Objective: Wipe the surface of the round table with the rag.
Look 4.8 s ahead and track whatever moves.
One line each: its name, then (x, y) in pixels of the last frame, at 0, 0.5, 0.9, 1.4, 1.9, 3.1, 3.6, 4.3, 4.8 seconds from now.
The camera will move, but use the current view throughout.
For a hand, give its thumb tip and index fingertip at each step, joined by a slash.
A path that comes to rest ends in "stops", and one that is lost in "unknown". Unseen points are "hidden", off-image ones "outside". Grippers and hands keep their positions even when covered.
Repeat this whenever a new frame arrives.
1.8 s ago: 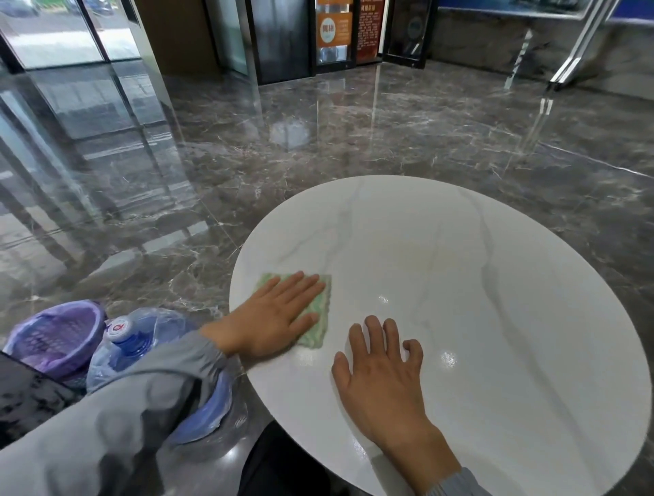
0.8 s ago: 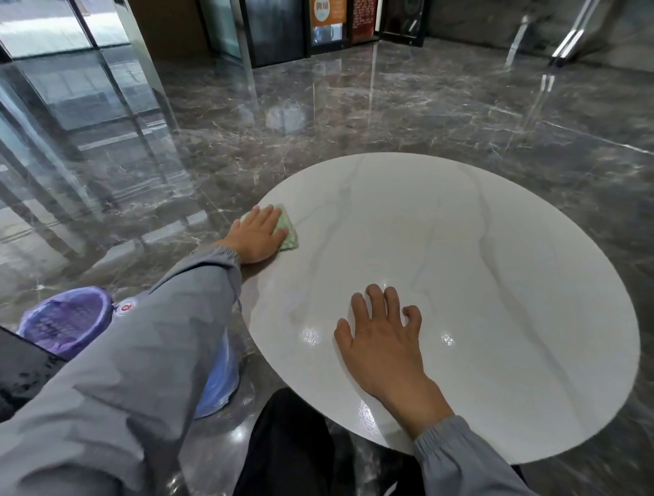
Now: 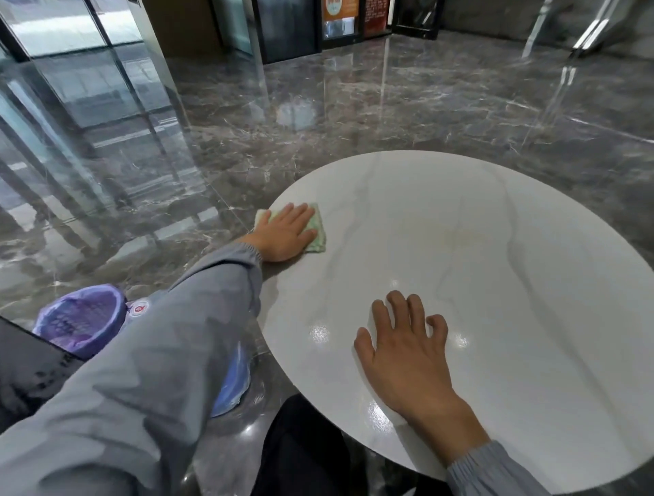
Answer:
green striped rag: (291, 228) (311, 317) (278, 258) (310, 335) (301, 304) (375, 375) (442, 332) (453, 321) (461, 350)
left hand: (312, 230)/(311, 208) (331, 326)/(343, 284) (301, 259)/(301, 232) (330, 345)/(340, 298) (325, 311)/(329, 272) (352, 321)/(349, 281) (312, 298)/(317, 289) (315, 296)/(319, 294) (315, 297)/(319, 294)
right hand: (366, 332)/(376, 314) (367, 328)/(374, 304) (367, 330)/(374, 308) (367, 329)/(374, 306) (368, 328)/(374, 308) (419, 318)/(412, 303) (410, 331)/(413, 292) (414, 318)/(417, 281) (419, 355)/(424, 306)

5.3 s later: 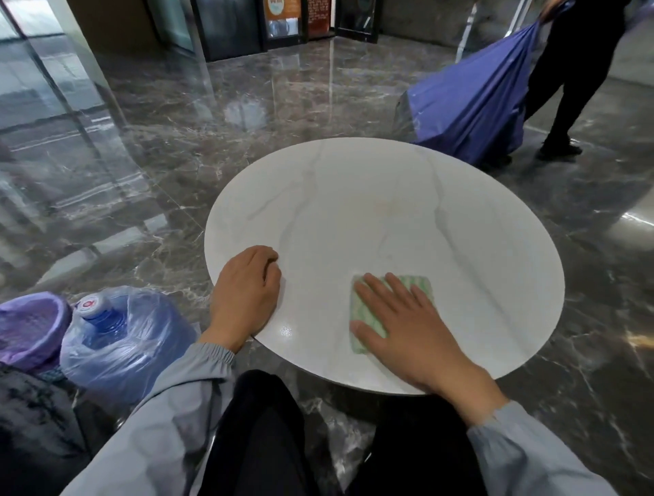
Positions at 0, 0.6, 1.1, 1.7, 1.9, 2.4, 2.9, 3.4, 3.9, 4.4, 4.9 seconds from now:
green striped rag: (391, 314) (409, 315) (363, 343) (407, 343) (498, 319) (479, 321) (356, 327) (338, 296) (476, 252) (449, 255) (328, 260)
left hand: (268, 263)/(274, 261) (273, 269)/(273, 259) (275, 273)/(274, 260) (277, 274)/(274, 262) (281, 272)/(276, 262) (280, 274)/(275, 262) (280, 273)/(276, 260) (278, 272)/(276, 261) (283, 267)/(276, 261) stops
right hand: (358, 321)/(360, 279) (375, 318)/(375, 278) (328, 355)/(326, 307) (373, 349)/(368, 304) (461, 313)/(465, 281) (444, 321)/(443, 283) (323, 337)/(319, 293) (299, 306)/(299, 269) (437, 246)/(447, 224) (421, 258)/(424, 231) (295, 272)/(296, 241)

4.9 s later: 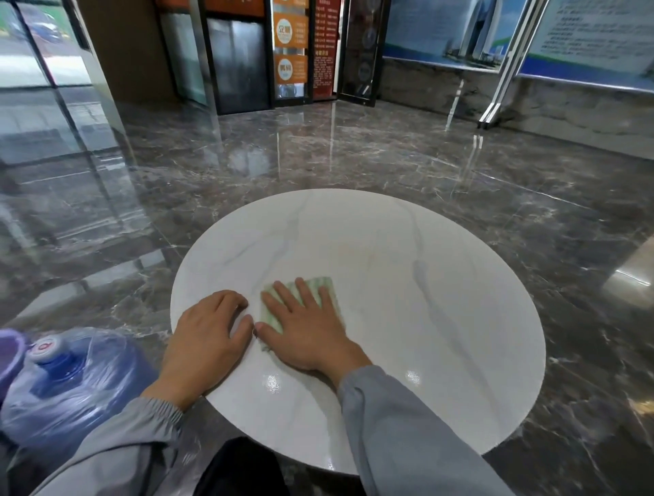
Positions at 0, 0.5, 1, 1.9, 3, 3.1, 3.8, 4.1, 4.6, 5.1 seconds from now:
green striped rag: (299, 311) (444, 286) (307, 256) (299, 250) (386, 241) (429, 246) (294, 245) (433, 249) (304, 236) (331, 241)
left hand: (247, 317)/(244, 310) (260, 310)/(255, 302) (265, 313)/(258, 299) (256, 312)/(255, 301) (254, 310)/(254, 303) (255, 310)/(254, 303) (252, 311)/(254, 303) stops
right hand: (262, 323)/(268, 289) (414, 283)/(424, 264) (273, 261)/(280, 241) (271, 255)/(276, 237) (359, 240)/(369, 227) (401, 241)/(413, 231) (266, 249)/(271, 232) (406, 242)/(417, 233) (276, 240)/(280, 226) (305, 243)/(311, 228)

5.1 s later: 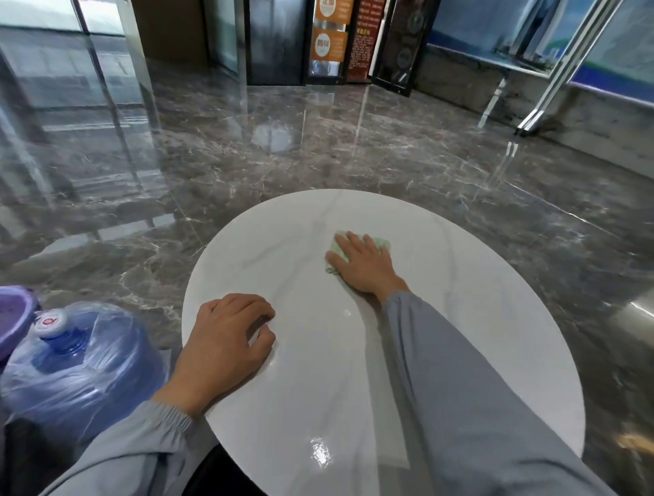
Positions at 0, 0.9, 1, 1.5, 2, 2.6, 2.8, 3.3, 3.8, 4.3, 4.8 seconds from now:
green striped rag: (359, 256) (281, 285) (290, 291) (492, 327) (343, 336) (421, 337) (325, 382) (509, 361) (401, 402) (362, 465) (460, 418)
left hand: (265, 329)/(271, 320) (233, 302)/(230, 285) (238, 305)/(238, 288) (249, 310)/(249, 298) (250, 310)/(254, 301) (255, 317)/(255, 308) (257, 316)/(259, 309) (268, 325)/(267, 321) (266, 331)/(265, 333) (269, 337)/(264, 332) (271, 338)/(265, 332)
right hand: (330, 255)/(338, 237) (241, 290)/(248, 261) (256, 296)/(264, 268) (453, 317)/(467, 297) (310, 346)/(315, 309) (382, 333)/(390, 303) (282, 407)/(285, 354) (466, 351)/(476, 324) (370, 413)/(370, 361) outside/(316, 424) (419, 421)/(422, 370)

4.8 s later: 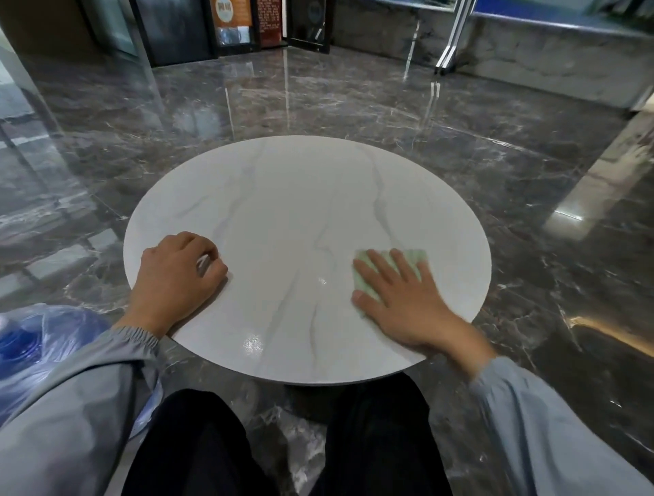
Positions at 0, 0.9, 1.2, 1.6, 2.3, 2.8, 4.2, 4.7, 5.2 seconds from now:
green striped rag: (391, 281) (335, 339) (432, 292) (301, 344) (264, 337) (448, 245) (292, 265) (394, 224) (296, 253)
right hand: (358, 291)/(358, 258) (300, 373)/(292, 321) (403, 297)/(399, 265) (272, 375)/(262, 325) (232, 381)/(219, 332) (417, 246)/(423, 226) (269, 278)/(261, 247) (363, 225)/(371, 206) (273, 263)/(269, 235)

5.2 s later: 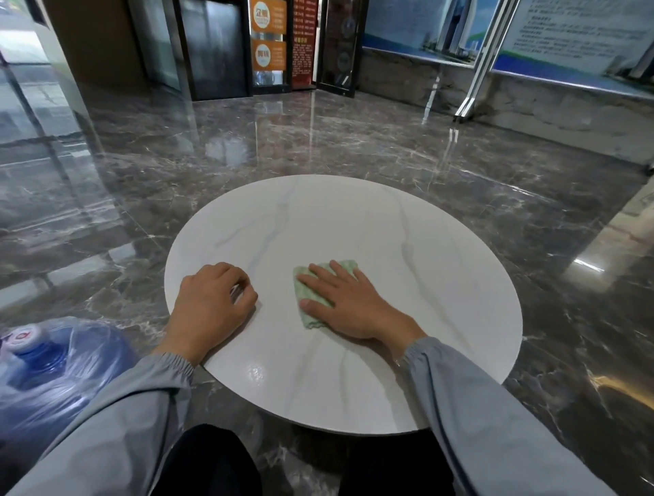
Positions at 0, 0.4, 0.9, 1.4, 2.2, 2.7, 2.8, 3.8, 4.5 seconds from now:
green striped rag: (328, 292) (422, 268) (335, 293) (348, 290) (324, 310) (339, 304) (331, 313) (311, 308) (302, 343)
right hand: (306, 301)/(302, 272) (399, 268)/(403, 249) (310, 303)/(305, 274) (322, 298)/(319, 269) (298, 323)/(294, 287) (312, 314)/(310, 280) (306, 326)/(301, 290) (284, 323)/(280, 288) (274, 362)/(265, 319)

